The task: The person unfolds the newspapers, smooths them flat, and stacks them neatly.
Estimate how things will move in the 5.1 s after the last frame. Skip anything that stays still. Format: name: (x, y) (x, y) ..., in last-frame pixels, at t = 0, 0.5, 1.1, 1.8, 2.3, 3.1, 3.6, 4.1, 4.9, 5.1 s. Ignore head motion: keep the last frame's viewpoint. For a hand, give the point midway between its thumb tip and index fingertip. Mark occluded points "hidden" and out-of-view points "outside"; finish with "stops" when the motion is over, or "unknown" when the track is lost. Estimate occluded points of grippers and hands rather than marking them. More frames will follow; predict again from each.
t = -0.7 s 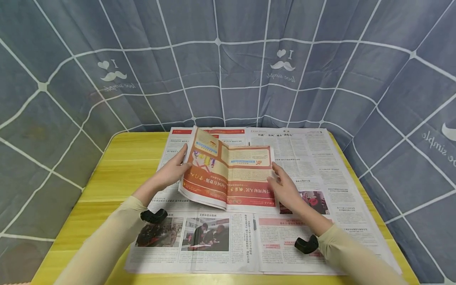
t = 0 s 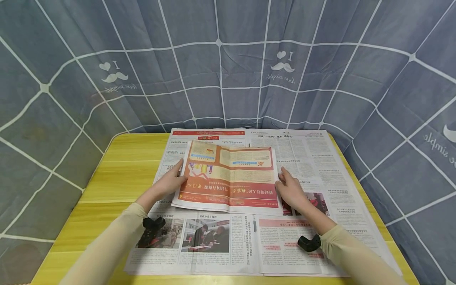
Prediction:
newspaper with red and orange advertisement: (229, 177) (232, 178) (236, 180) (241, 184) (243, 190) stops
left hand: (182, 166) (183, 170) (187, 173) (192, 178) (192, 183) (191, 181) (196, 183) stops
right hand: (278, 173) (280, 173) (281, 174) (288, 176) (290, 182) (287, 184) (291, 184) (284, 184) stops

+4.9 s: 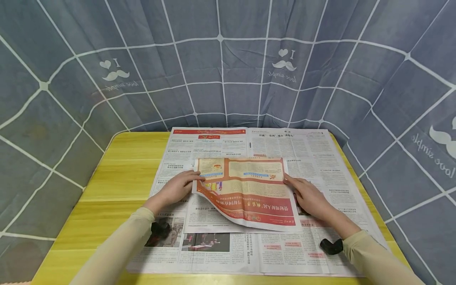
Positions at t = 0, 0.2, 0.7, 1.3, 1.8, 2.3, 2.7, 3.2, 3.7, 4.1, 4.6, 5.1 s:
newspaper with red and orange advertisement: (243, 192) (244, 192) (244, 191) (244, 188) (245, 183) (246, 177) (245, 179) (245, 180) (244, 179) (243, 181) (248, 186) (254, 190)
left hand: (198, 181) (198, 180) (198, 179) (196, 170) (196, 160) (190, 140) (189, 136) (196, 145) (196, 160) (197, 158) (203, 160) (207, 163)
right hand: (286, 183) (286, 183) (285, 181) (287, 175) (290, 160) (300, 148) (297, 149) (284, 158) (280, 165) (281, 163) (286, 165) (292, 167)

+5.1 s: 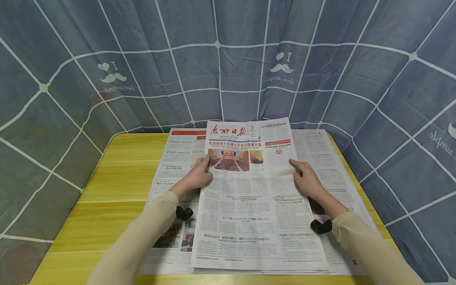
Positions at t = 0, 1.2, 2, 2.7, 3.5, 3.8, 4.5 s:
left hand: (207, 162) (222, 167) (272, 184) (277, 170) (277, 173) stops

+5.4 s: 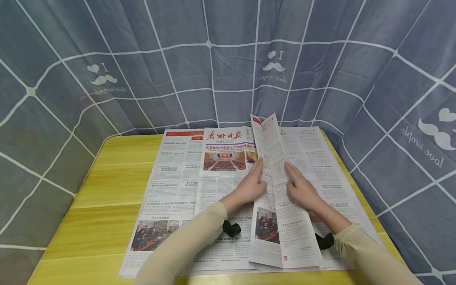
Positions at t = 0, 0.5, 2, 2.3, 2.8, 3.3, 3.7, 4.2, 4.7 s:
newspaper with red and orange advertisement: (260, 190) (257, 189) (241, 186) (242, 186) (242, 186) (244, 187) stops
left hand: (261, 169) (233, 162) (172, 149) (163, 149) (153, 153) (149, 155) (150, 159) (150, 166) (151, 170)
right hand: (285, 171) (288, 167) (311, 157) (320, 154) (328, 152) (334, 154) (335, 156) (334, 160) (336, 164)

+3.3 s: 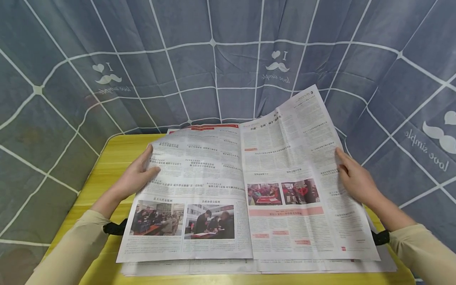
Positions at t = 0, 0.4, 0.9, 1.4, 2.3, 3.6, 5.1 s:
left hand: (152, 154) (152, 158) (153, 165) (154, 169) (154, 169) (158, 174) (155, 182)
right hand: (336, 155) (337, 157) (336, 161) (338, 166) (334, 178) (334, 182) (341, 194)

